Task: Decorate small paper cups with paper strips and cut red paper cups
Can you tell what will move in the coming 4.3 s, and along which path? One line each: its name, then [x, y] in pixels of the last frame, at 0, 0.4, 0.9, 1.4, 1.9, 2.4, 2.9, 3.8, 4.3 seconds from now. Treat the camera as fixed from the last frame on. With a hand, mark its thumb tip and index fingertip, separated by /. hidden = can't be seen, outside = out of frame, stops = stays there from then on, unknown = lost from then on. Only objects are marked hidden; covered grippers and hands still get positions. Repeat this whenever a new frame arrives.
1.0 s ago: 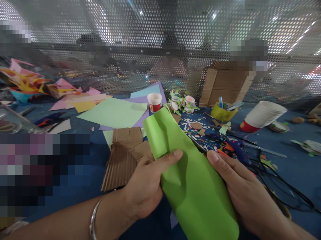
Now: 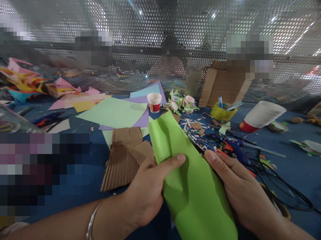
bright green paper sheet: [192, 180] [191, 182] [193, 185] [192, 185] [194, 186] [196, 189] [196, 190] [198, 196] [121, 148]
scissors with red handles: [202, 152] [200, 152] [199, 152] [198, 152] [199, 152] [200, 154] [205, 155] [217, 156] [219, 141]
narrow green paper strip: hidden hidden hidden hidden hidden [187, 138] [189, 130] [189, 128] [200, 201]
left hand: [188, 154]/[190, 150] [189, 157]/[190, 151] [192, 161]/[191, 156] [192, 162]/[191, 155] [192, 163]/[191, 156] [189, 167]/[191, 160] [181, 164]/[191, 164] [180, 161]/[192, 166] [134, 128]/[131, 112]
right hand: [201, 149]/[194, 159] [201, 149]/[193, 158] [199, 150]/[191, 160] [197, 151]/[194, 167] [197, 150]/[202, 175] [198, 152]/[208, 176] [205, 155]/[205, 179] [202, 164]/[213, 176] [208, 147]/[216, 157]

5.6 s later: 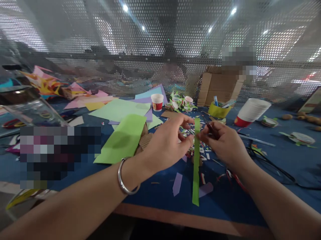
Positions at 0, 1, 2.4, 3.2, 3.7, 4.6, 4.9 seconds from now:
scissors with red handles: [211, 130] [204, 141] [206, 132] [200, 138] stops
narrow green paper strip: [197, 161] [200, 149] [189, 135] [189, 142] [188, 140] [183, 134] [182, 134]
left hand: [194, 136]/[194, 125] [181, 132]/[182, 131] [172, 122]/[171, 124] [185, 129]/[182, 131] [187, 133]/[185, 134] [187, 135]/[190, 134] [187, 135]/[190, 134]
right hand: [197, 134]/[205, 136] [199, 132]/[201, 142] [197, 134]/[202, 141] [189, 143]/[192, 146] [191, 139]/[193, 145] [191, 141]/[197, 150] [192, 142]/[197, 151]

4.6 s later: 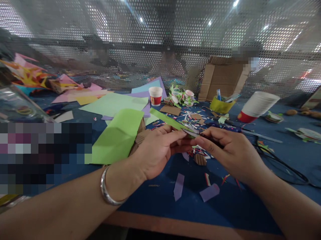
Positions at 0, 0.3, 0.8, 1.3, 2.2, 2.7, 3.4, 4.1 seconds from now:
left hand: [190, 131]/[194, 130] [190, 131]/[194, 131] [187, 128]/[187, 129] [188, 128]/[188, 130] [191, 131]/[186, 135] [189, 131]/[191, 136] [190, 132]/[191, 137] [190, 134]/[190, 140]
right hand: [195, 138]/[200, 148] [195, 139]/[200, 149] [196, 137]/[206, 149] [197, 137]/[207, 151] [198, 138]/[210, 151] stops

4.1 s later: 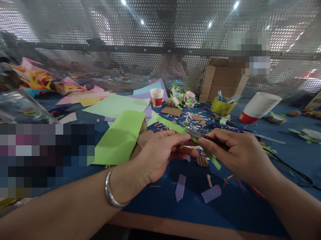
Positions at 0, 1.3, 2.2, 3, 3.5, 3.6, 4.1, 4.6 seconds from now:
scissors with red handles: [208, 139] [209, 133] [205, 139] [190, 164] [186, 168] [184, 171] [188, 177] [188, 177]
narrow green paper strip: [190, 136] [188, 135] [179, 128] [154, 103] [179, 125] [178, 122] [190, 129] [199, 135]
left hand: [192, 135]/[191, 141] [192, 136]/[185, 129] [193, 137]/[187, 125] [170, 110]/[164, 108] [185, 127]/[178, 122] [186, 127]/[179, 123] [202, 144]/[190, 139] [192, 148]/[192, 152]
right hand: [200, 140]/[212, 153] [198, 138]/[204, 146] [195, 141]/[204, 152] [180, 170]/[192, 170] [185, 172]/[187, 169] [187, 164]/[188, 159] [198, 151]/[193, 153] [198, 138]/[200, 143]

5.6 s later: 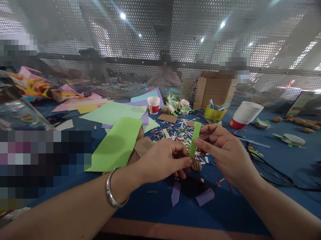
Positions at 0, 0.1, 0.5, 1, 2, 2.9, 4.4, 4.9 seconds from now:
narrow green paper strip: [195, 140] [195, 140] [196, 141] [197, 143] [191, 155] [195, 158] [191, 137] [189, 139]
left hand: [196, 163]/[188, 165] [195, 164]/[188, 166] [199, 166]/[188, 168] [202, 165]/[188, 171] [194, 157]/[187, 162] [203, 168]/[196, 165] [191, 142]/[189, 146] [189, 141]/[188, 148]
right hand: [193, 141]/[199, 132] [194, 141]/[199, 130] [197, 137]/[198, 127] [198, 136]/[198, 124] [193, 140]/[195, 139] [194, 139]/[197, 141] [186, 149]/[189, 150] [185, 149]/[189, 153]

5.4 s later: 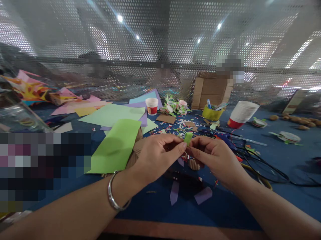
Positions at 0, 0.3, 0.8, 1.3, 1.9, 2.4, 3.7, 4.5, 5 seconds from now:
narrow green paper strip: [188, 138] [186, 137] [188, 148] [191, 147] [191, 144] [189, 145] [186, 142] [189, 141] [186, 142]
left hand: [188, 144]/[188, 148] [186, 143]/[186, 149] [189, 152]/[186, 158] [192, 157]/[186, 165] [163, 125]/[156, 109] [196, 152]/[190, 133] [187, 143]/[185, 141] [189, 145]/[189, 142] [185, 145]/[186, 148]
right hand: [182, 151]/[187, 152] [183, 148]/[186, 149] [188, 141]/[189, 145] [191, 139]/[193, 144] [194, 134]/[196, 140] [189, 139]/[191, 143] [187, 146]/[188, 147] [187, 145]/[189, 148] [187, 143]/[188, 141]

